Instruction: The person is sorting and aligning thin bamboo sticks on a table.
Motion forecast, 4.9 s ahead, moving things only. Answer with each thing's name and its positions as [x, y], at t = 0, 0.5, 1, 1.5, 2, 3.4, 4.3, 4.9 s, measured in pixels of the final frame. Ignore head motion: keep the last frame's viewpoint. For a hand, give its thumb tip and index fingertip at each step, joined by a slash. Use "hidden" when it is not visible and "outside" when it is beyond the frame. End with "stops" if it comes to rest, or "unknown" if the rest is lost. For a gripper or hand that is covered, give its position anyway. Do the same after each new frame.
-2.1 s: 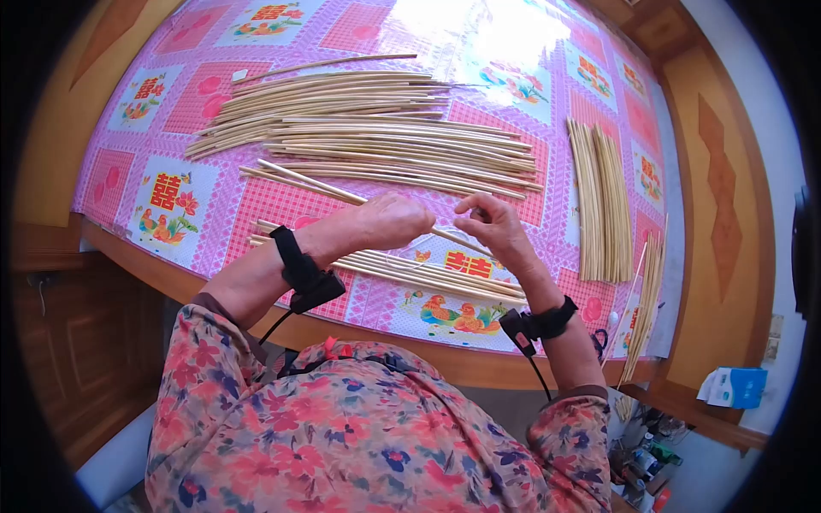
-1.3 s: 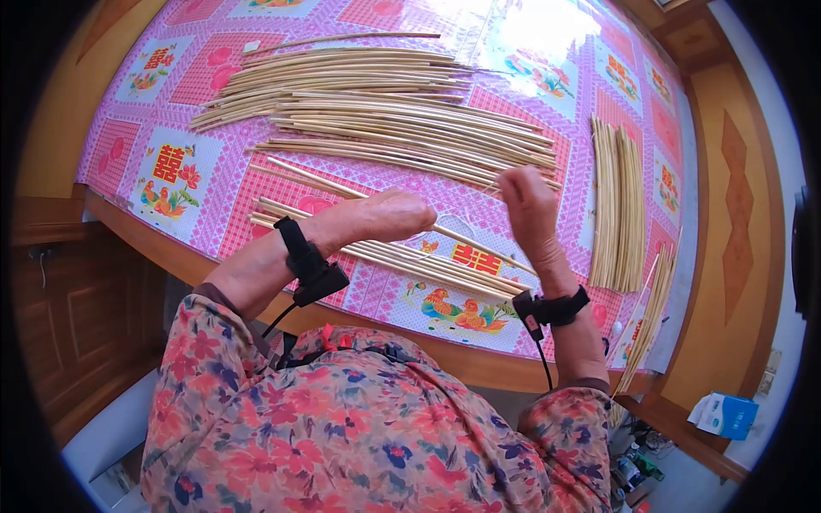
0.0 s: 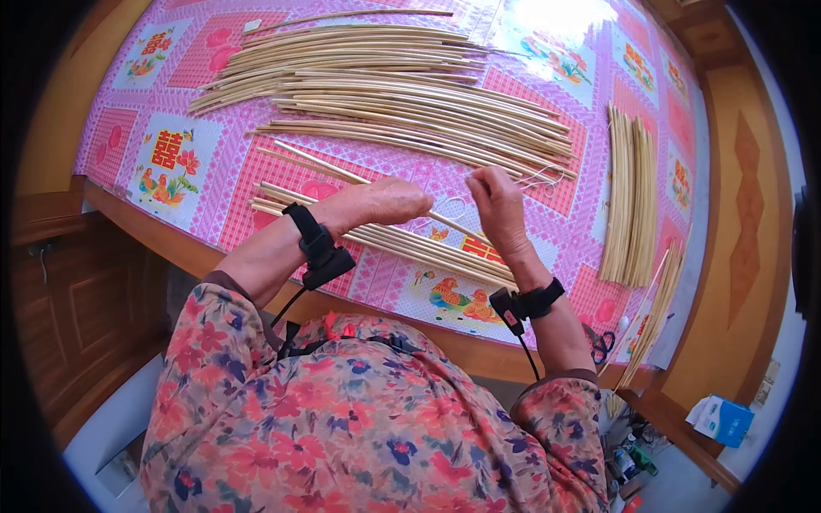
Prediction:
pair of thin bamboo sticks: [402, 200] [401, 208] [404, 211] [401, 213] [404, 203] [408, 211] [399, 220] [393, 218]
white string: [513, 183] [520, 173] [532, 159] [531, 157] [528, 149] [513, 138] [509, 132] [492, 183]
left hand: [419, 212]/[414, 209] [411, 210]/[404, 210] [413, 217]/[408, 216] [409, 216]/[405, 211] [414, 204]/[414, 198] [413, 223]/[428, 208] [397, 234]/[412, 215] [395, 251]/[404, 213]
right hand: [470, 177]/[477, 177] [545, 130]/[538, 132] [596, 123]/[590, 124] [592, 119]/[586, 119] [590, 109]/[584, 111] [568, 97]/[564, 97] [556, 87]/[550, 87] [473, 222]/[475, 222]

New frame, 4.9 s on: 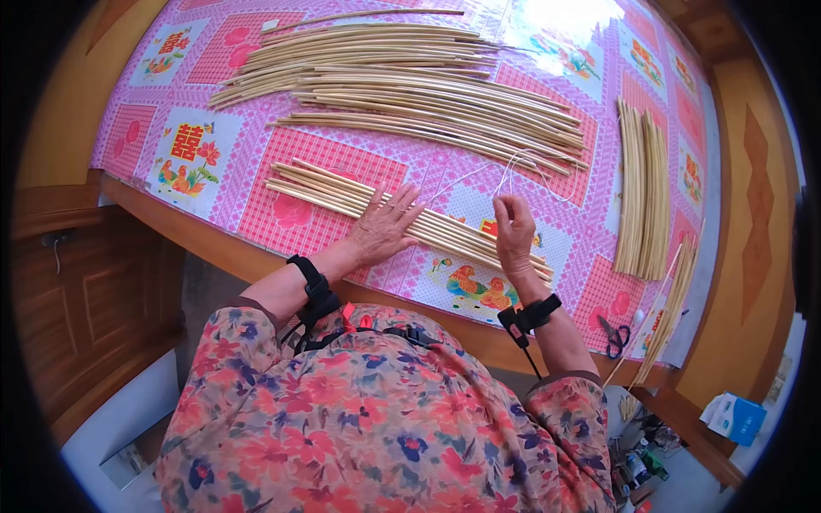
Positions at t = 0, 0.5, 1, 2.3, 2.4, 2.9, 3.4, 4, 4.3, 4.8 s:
white string: [507, 171] [499, 178] [495, 187] [516, 217] [520, 218] hidden hidden [532, 255] stops
pair of thin bamboo sticks: hidden hidden hidden hidden hidden [423, 132] [402, 136] [394, 138] [386, 146] [387, 144]
right hand: [489, 209]/[491, 209] [475, 223]/[477, 221] [495, 214]/[494, 212] [528, 204]/[529, 201] [527, 197]/[529, 194] [530, 155]/[527, 152] [528, 150]/[532, 151] [536, 217]/[531, 214] [529, 211]/[525, 210] [522, 199]/[518, 194]

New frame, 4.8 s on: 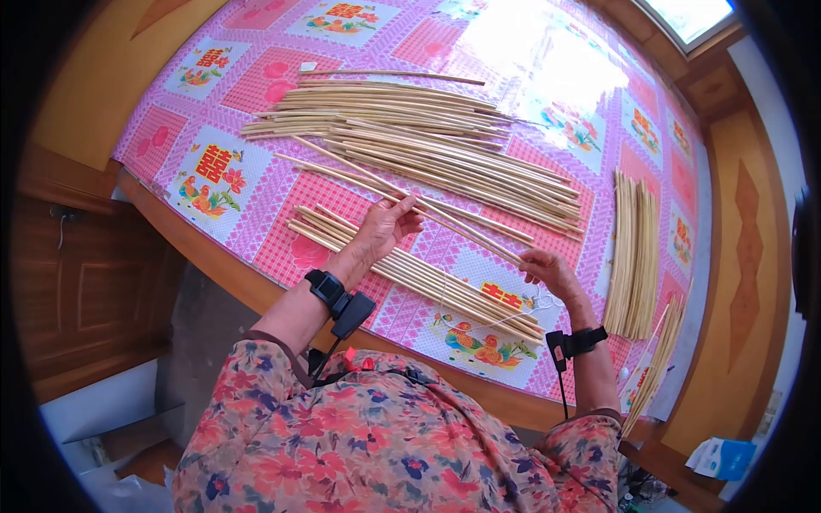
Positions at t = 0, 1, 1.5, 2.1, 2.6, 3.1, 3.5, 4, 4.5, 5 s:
pair of thin bamboo sticks: [408, 205] [414, 207] [407, 202] [383, 152] [382, 199] [398, 202] [421, 200] [416, 196] [404, 202] [423, 209]
left hand: [408, 195]/[414, 196] [407, 198]/[412, 199] [388, 188]/[393, 187] [346, 144]/[352, 139] [343, 178]/[348, 180] [360, 174]/[364, 176] [411, 175]/[415, 178] [414, 176]/[419, 179] [402, 187]/[411, 191] [393, 202]/[402, 217]
right hand: [521, 265]/[518, 260] [520, 237]/[522, 225] [584, 276]/[583, 269] [508, 222]/[505, 216] [508, 221]/[509, 216] [558, 207]/[558, 205] [514, 206]/[510, 200] [500, 188]/[503, 187] [497, 201]/[499, 194] [490, 216]/[494, 209]

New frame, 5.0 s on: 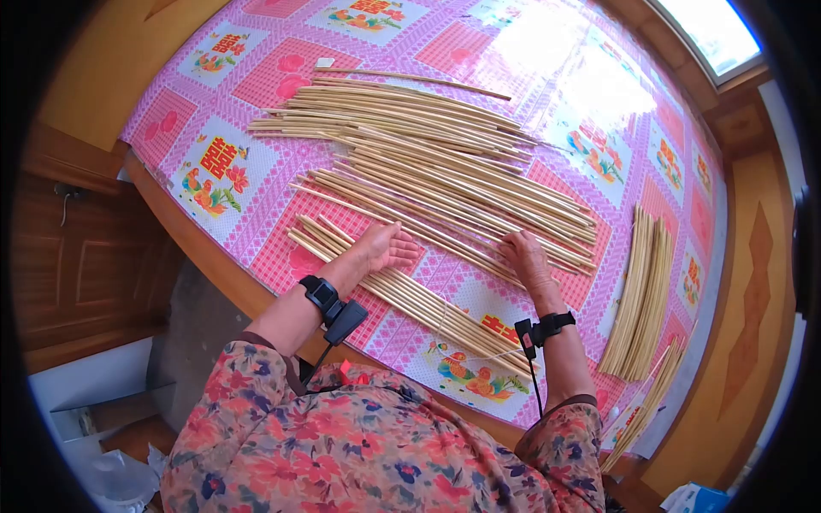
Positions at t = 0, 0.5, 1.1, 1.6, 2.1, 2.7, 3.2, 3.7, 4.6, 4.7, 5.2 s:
pair of thin bamboo sticks: [446, 215] [448, 212] [424, 294] [426, 323] [459, 330] [448, 315] [436, 313] [433, 320] [420, 295] [419, 290] [439, 307]
left hand: [400, 220]/[409, 236] [420, 229]/[425, 230] [421, 282]/[441, 285] [426, 327]/[448, 323] [413, 320]/[438, 319] [426, 307]/[445, 305] [383, 287]/[400, 284] [356, 280]/[373, 270] [396, 282]/[410, 275] [406, 282]/[420, 278] [441, 300]/[453, 297]
right hand: [501, 245]/[506, 238] [507, 250]/[509, 248] [492, 376]/[482, 382] [486, 378]/[482, 361] [466, 343]/[469, 337] [448, 322]/[452, 318] [491, 353]/[498, 343] [553, 387]/[551, 375] [559, 378]/[555, 374] [559, 377]/[555, 373] [529, 367]/[533, 350]

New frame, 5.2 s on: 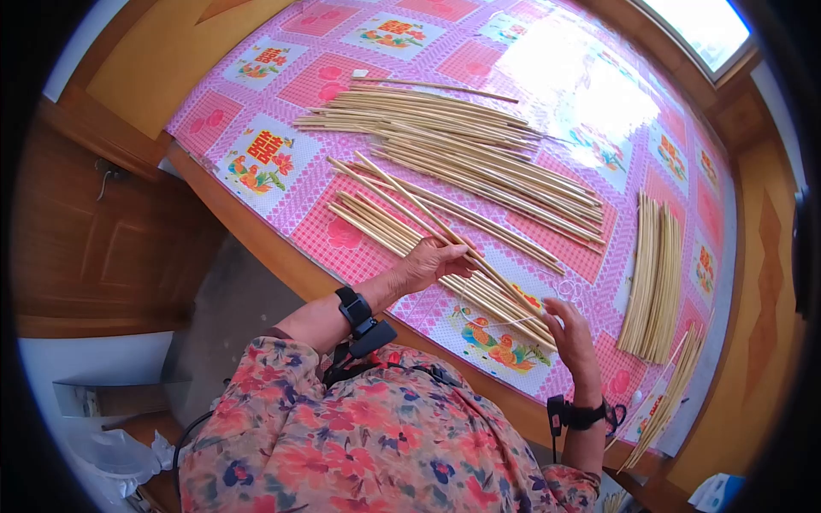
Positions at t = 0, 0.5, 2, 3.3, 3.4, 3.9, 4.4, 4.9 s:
pair of thin bamboo sticks: [462, 250] [473, 253] [460, 245] [466, 260] [466, 258] [464, 259] [469, 252] [479, 259]
left hand: [463, 243]/[474, 244] [474, 247]/[486, 249] [438, 230]/[450, 227] [455, 236]/[462, 244] [456, 237]/[463, 243] [460, 243]/[470, 246] [459, 235]/[466, 240] [448, 229]/[456, 231]
right hand: [546, 313]/[549, 297] [499, 269]/[504, 267] [503, 270]/[491, 275] [502, 290]/[500, 300] [503, 289]/[500, 296] [499, 289]/[496, 292] [498, 280]/[504, 266] [500, 274]/[499, 262]

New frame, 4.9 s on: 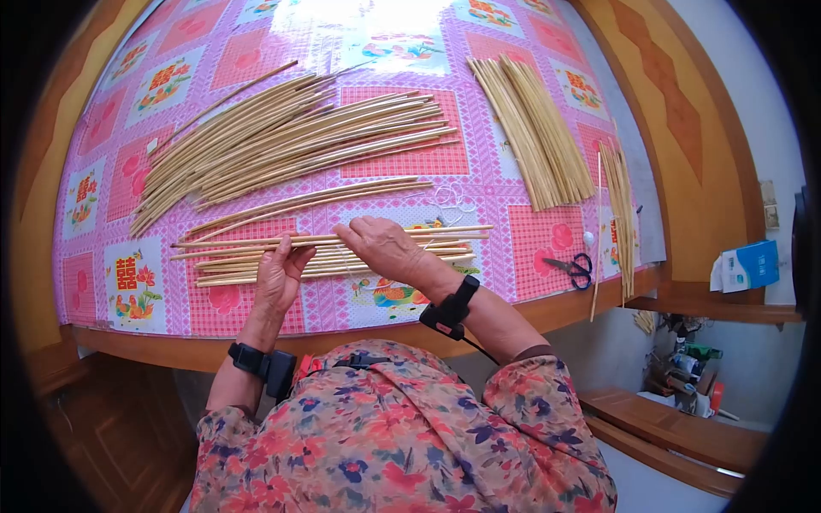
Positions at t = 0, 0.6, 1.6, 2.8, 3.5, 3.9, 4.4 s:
pair of thin bamboo sticks: [328, 240] [310, 231] [308, 237] [303, 239] [316, 237] [339, 234] [355, 241]
left hand: [284, 235]/[293, 230] [289, 225]/[298, 221] [316, 278]/[306, 242] [315, 278]/[306, 244] [307, 251]/[300, 227] [327, 241]/[332, 250] [336, 249]/[336, 266]
right hand: [357, 238]/[347, 229] [329, 234]/[320, 220] [333, 236]/[325, 228] [336, 235]/[329, 228] [334, 235]/[329, 226] [349, 236]/[330, 227] [355, 247]/[339, 239]

